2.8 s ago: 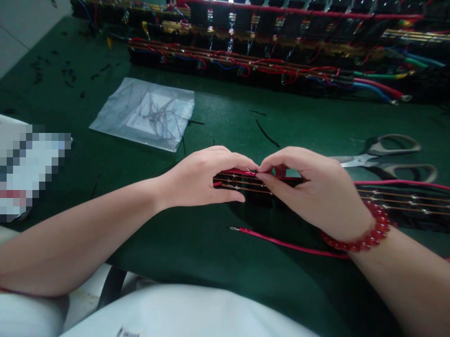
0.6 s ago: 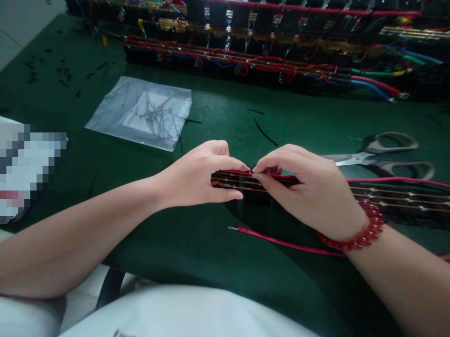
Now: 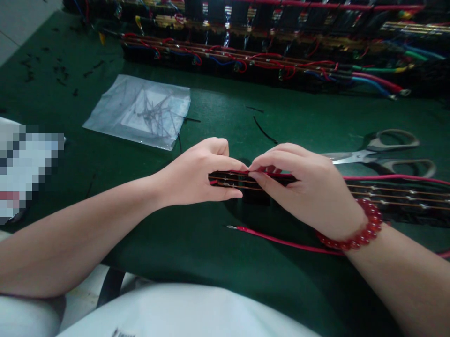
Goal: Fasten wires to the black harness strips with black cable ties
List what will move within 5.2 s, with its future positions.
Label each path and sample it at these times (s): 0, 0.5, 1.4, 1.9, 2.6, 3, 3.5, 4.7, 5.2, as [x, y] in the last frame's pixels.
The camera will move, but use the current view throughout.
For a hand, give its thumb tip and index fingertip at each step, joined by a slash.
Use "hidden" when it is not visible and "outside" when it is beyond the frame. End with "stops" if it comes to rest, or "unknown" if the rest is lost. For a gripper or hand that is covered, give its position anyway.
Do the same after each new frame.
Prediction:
black harness strip with red wire: [357, 190] [357, 191] [355, 190] [357, 191] [355, 190] [353, 191] [364, 192] [394, 193] [373, 191]
black cable tie: [248, 169] [250, 169] [246, 168] [248, 168] [248, 170] [246, 169] [249, 166] [253, 162] [246, 157]
left hand: [236, 188]/[248, 172] [236, 191]/[245, 171] [237, 190]/[244, 172] [236, 189]/[245, 170] [237, 190]/[244, 173] [236, 189]/[245, 171] [242, 183]/[246, 170] [243, 167]/[240, 173] [245, 162]/[241, 163]
right hand: [257, 168]/[250, 175] [263, 167]/[255, 179] [255, 168]/[250, 172] [259, 166]/[250, 174] [256, 171]/[248, 176] [255, 169]/[248, 174] [254, 168]/[251, 174] [265, 160]/[263, 168] [244, 191]/[249, 175]

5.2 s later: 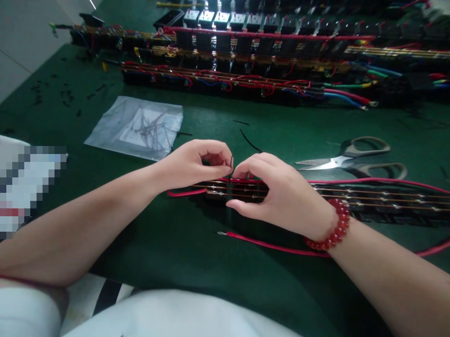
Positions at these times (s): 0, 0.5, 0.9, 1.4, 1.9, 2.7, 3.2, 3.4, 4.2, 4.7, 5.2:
black harness strip with red wire: [337, 193] [329, 194] [326, 195] [320, 193] [318, 193] stops
right hand: [231, 198]/[235, 183] [233, 191]/[234, 185] [234, 191]/[232, 183] [233, 191]/[232, 188] [232, 194]/[230, 186] [233, 194]/[228, 193] [232, 194]/[230, 188] stops

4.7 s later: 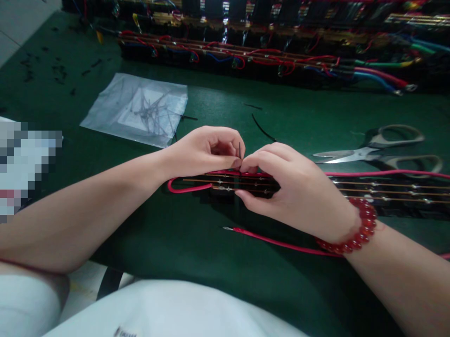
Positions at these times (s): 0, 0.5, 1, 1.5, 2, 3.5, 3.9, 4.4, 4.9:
black harness strip with red wire: [346, 188] [345, 188] [343, 187] [344, 187] [346, 187] [371, 191] [365, 191] [360, 192] [359, 191]
left hand: [240, 162]/[238, 162] [241, 156]/[237, 154] [244, 151]/[237, 150] [243, 159]/[238, 161] [245, 156]/[237, 159] [212, 170]/[195, 176] [211, 167]/[200, 174] [215, 168]/[206, 172] [222, 166]/[207, 171]

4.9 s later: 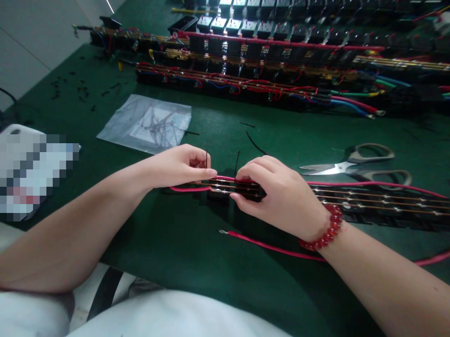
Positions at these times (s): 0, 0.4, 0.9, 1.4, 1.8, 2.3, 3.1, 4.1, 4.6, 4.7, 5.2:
black harness strip with red wire: [330, 198] [329, 197] [332, 198] [273, 190] [268, 190] [260, 189] [258, 190] [264, 192] [265, 190] [269, 190] [271, 191]
left hand: [219, 175]/[206, 179] [219, 177]/[205, 178] [218, 175]/[205, 179] [217, 172]/[202, 177] [221, 170]/[216, 151] [223, 187]/[217, 173] [224, 187]/[220, 175] [220, 189]/[216, 175] [218, 189]/[218, 176] [217, 188]/[217, 176] [207, 185]/[210, 178]
right hand: [236, 190]/[239, 184] [236, 190]/[239, 184] [237, 193]/[237, 185] [253, 199]/[247, 185] [250, 194]/[244, 183] [243, 193]/[237, 180] [241, 193]/[233, 179] [247, 194]/[240, 184] [247, 196]/[240, 182] [247, 196]/[242, 182] [251, 199]/[245, 183]

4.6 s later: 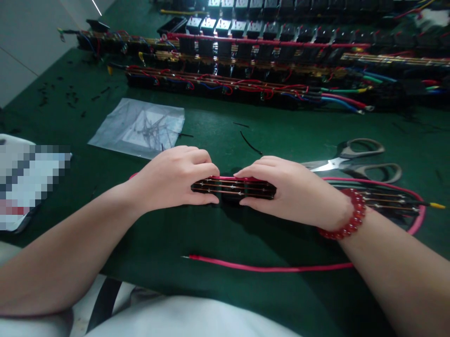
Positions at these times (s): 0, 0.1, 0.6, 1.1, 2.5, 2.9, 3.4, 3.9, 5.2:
black harness strip with red wire: [262, 189] [265, 189] [267, 189] [268, 191] [269, 188] [254, 188] [243, 190] [269, 191] [252, 188]
black cable tie: [250, 144] [250, 144] [250, 144] [250, 144] [250, 144] [250, 144] [250, 144] [250, 143] [230, 159]
left hand: [215, 190]/[213, 177] [213, 189]/[213, 177] [203, 186]/[206, 179] [203, 188]/[207, 180] [202, 186]/[204, 177] [205, 188]/[208, 179] [210, 189]/[212, 182] [210, 190]/[212, 181] [214, 190]/[227, 159]
right hand: [243, 196]/[236, 182] [244, 196]/[238, 182] [248, 199]/[242, 183] [251, 198]/[250, 185] [255, 194]/[261, 185] [241, 190]/[238, 181] [232, 194]/[226, 178] [260, 159]/[258, 154] [249, 171]/[237, 166]

